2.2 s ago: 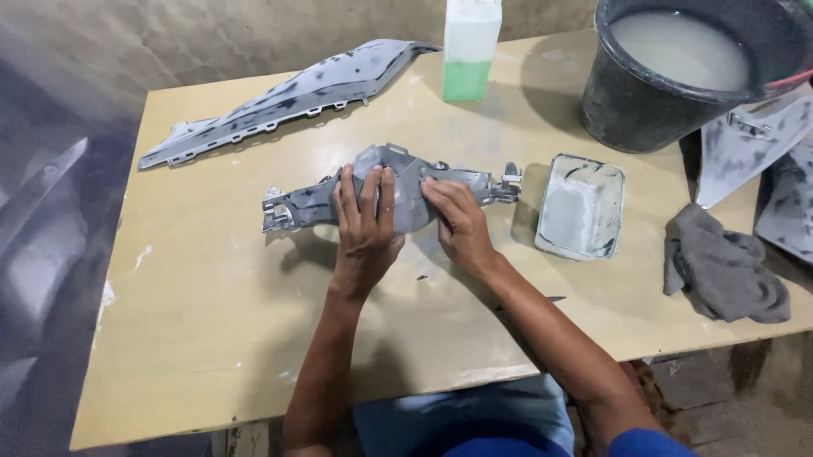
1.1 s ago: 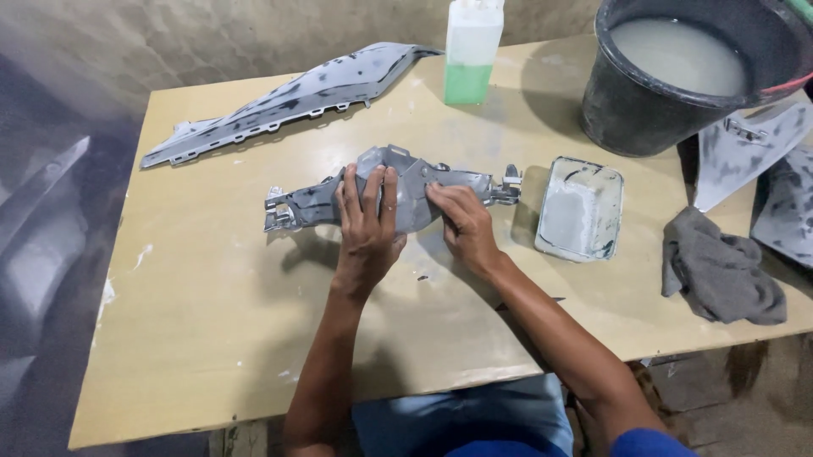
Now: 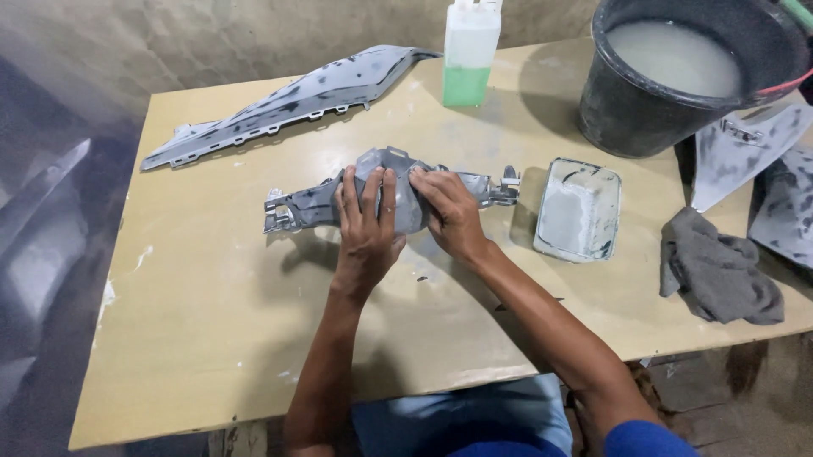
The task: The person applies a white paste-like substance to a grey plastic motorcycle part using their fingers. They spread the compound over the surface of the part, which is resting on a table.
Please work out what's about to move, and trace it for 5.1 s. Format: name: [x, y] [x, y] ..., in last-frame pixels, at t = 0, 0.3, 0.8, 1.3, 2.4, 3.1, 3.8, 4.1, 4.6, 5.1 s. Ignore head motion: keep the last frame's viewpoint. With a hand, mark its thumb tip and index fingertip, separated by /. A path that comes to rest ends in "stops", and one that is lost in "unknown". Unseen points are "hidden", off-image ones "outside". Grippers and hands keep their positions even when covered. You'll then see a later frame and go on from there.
right hand: [424, 190]/[407, 175] [441, 197]/[424, 185] [442, 197]/[424, 185] [443, 200]/[425, 186] [427, 209]/[409, 199] [444, 207]/[427, 198] [432, 203]/[418, 191] [445, 190]/[428, 175] [441, 192]/[425, 172] [428, 207]/[411, 192]

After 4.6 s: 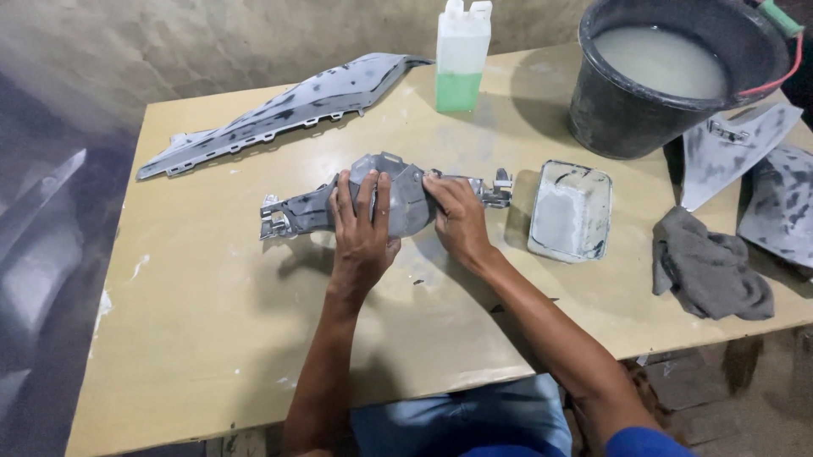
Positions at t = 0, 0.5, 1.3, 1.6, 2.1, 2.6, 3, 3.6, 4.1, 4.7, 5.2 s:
left hand: [389, 230]/[387, 176] [390, 230]/[386, 176] [389, 230]/[387, 176] [390, 230]/[387, 178] [389, 230]/[385, 178] [387, 229]/[385, 177] [394, 236]/[391, 176] [411, 244]/[395, 169] [406, 241]/[398, 171] [427, 243]/[389, 172] [409, 208]/[385, 171]
right hand: [437, 197]/[420, 177] [423, 211]/[407, 197] [429, 204]/[411, 190] [419, 193]/[402, 175] [424, 189]/[408, 171] [421, 198]/[407, 180] [435, 207]/[418, 192] [440, 197]/[424, 180] [433, 197]/[416, 175] [439, 196]/[421, 175] [441, 198]/[423, 183]

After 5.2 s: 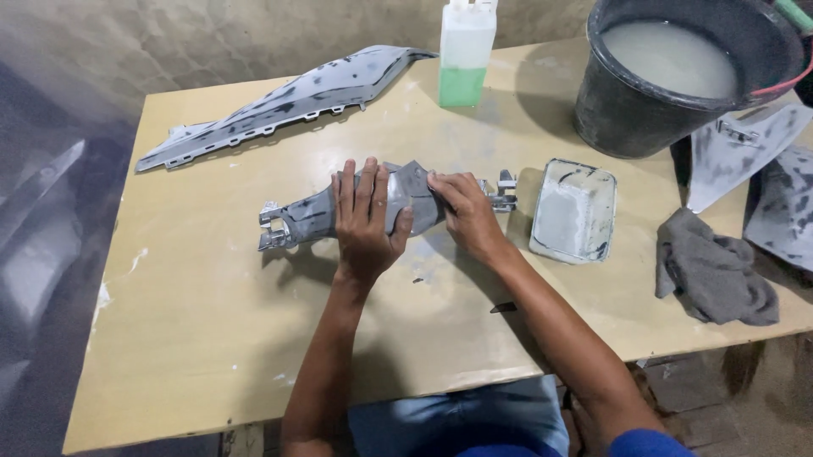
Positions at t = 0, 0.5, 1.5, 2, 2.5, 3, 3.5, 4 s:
left hand: [410, 206]/[386, 167] [418, 207]/[389, 164] [402, 240]/[393, 162] stops
right hand: [442, 194]/[425, 179] [437, 193]/[422, 174] [438, 192]/[422, 178] [432, 190]/[418, 176] [433, 195]/[416, 177] [424, 197]/[410, 181] [435, 201]/[417, 183] [464, 206]/[445, 190]

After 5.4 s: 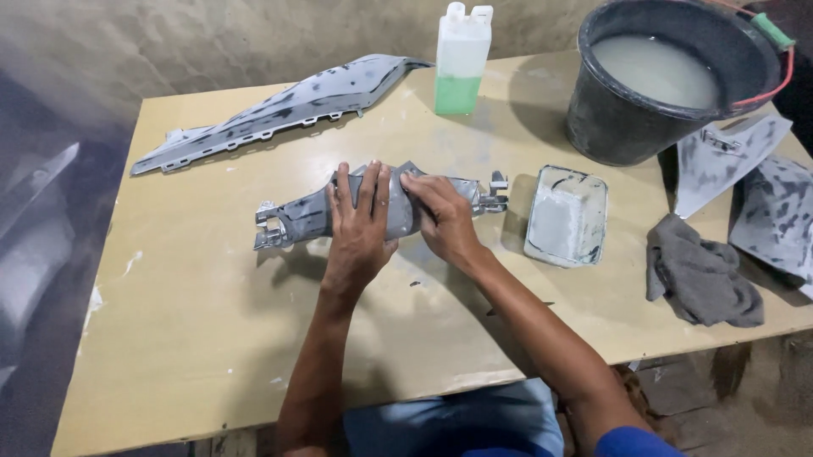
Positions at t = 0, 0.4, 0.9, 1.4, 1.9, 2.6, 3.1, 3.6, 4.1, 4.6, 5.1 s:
right hand: [416, 197]/[398, 178] [461, 204]/[440, 188] [464, 206]/[448, 191] [455, 208]/[439, 192] [437, 203]/[420, 186] [442, 202]/[429, 188] [434, 196]/[418, 183] [441, 198]/[424, 182] [446, 200]/[431, 185] [458, 202]/[442, 185] [458, 191]/[441, 178]

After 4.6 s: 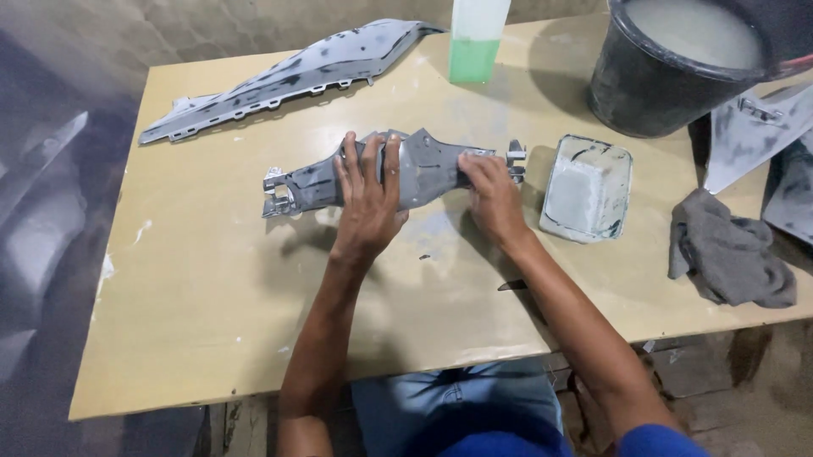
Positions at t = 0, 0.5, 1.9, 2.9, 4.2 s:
right hand: [473, 179]/[456, 161] [473, 167]/[455, 153] [463, 171]/[447, 157] [488, 179]/[468, 163] [437, 177]/[421, 158]

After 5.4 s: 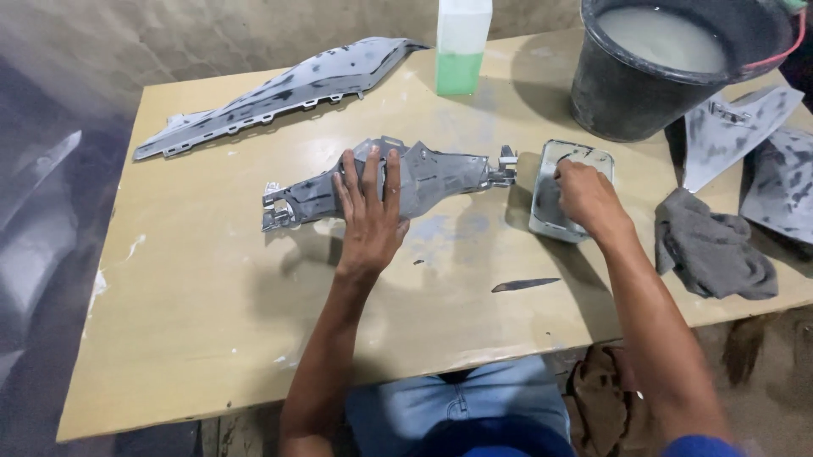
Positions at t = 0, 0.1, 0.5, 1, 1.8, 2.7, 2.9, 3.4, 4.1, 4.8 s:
right hand: [569, 186]/[561, 179] [554, 165]/[546, 156] [427, 178]/[407, 164] [421, 180]/[404, 158] [460, 200]/[443, 155] [459, 210]/[439, 158] [465, 212]/[452, 156] [465, 206]/[449, 158] [455, 212]/[435, 159] [443, 209]/[414, 166]

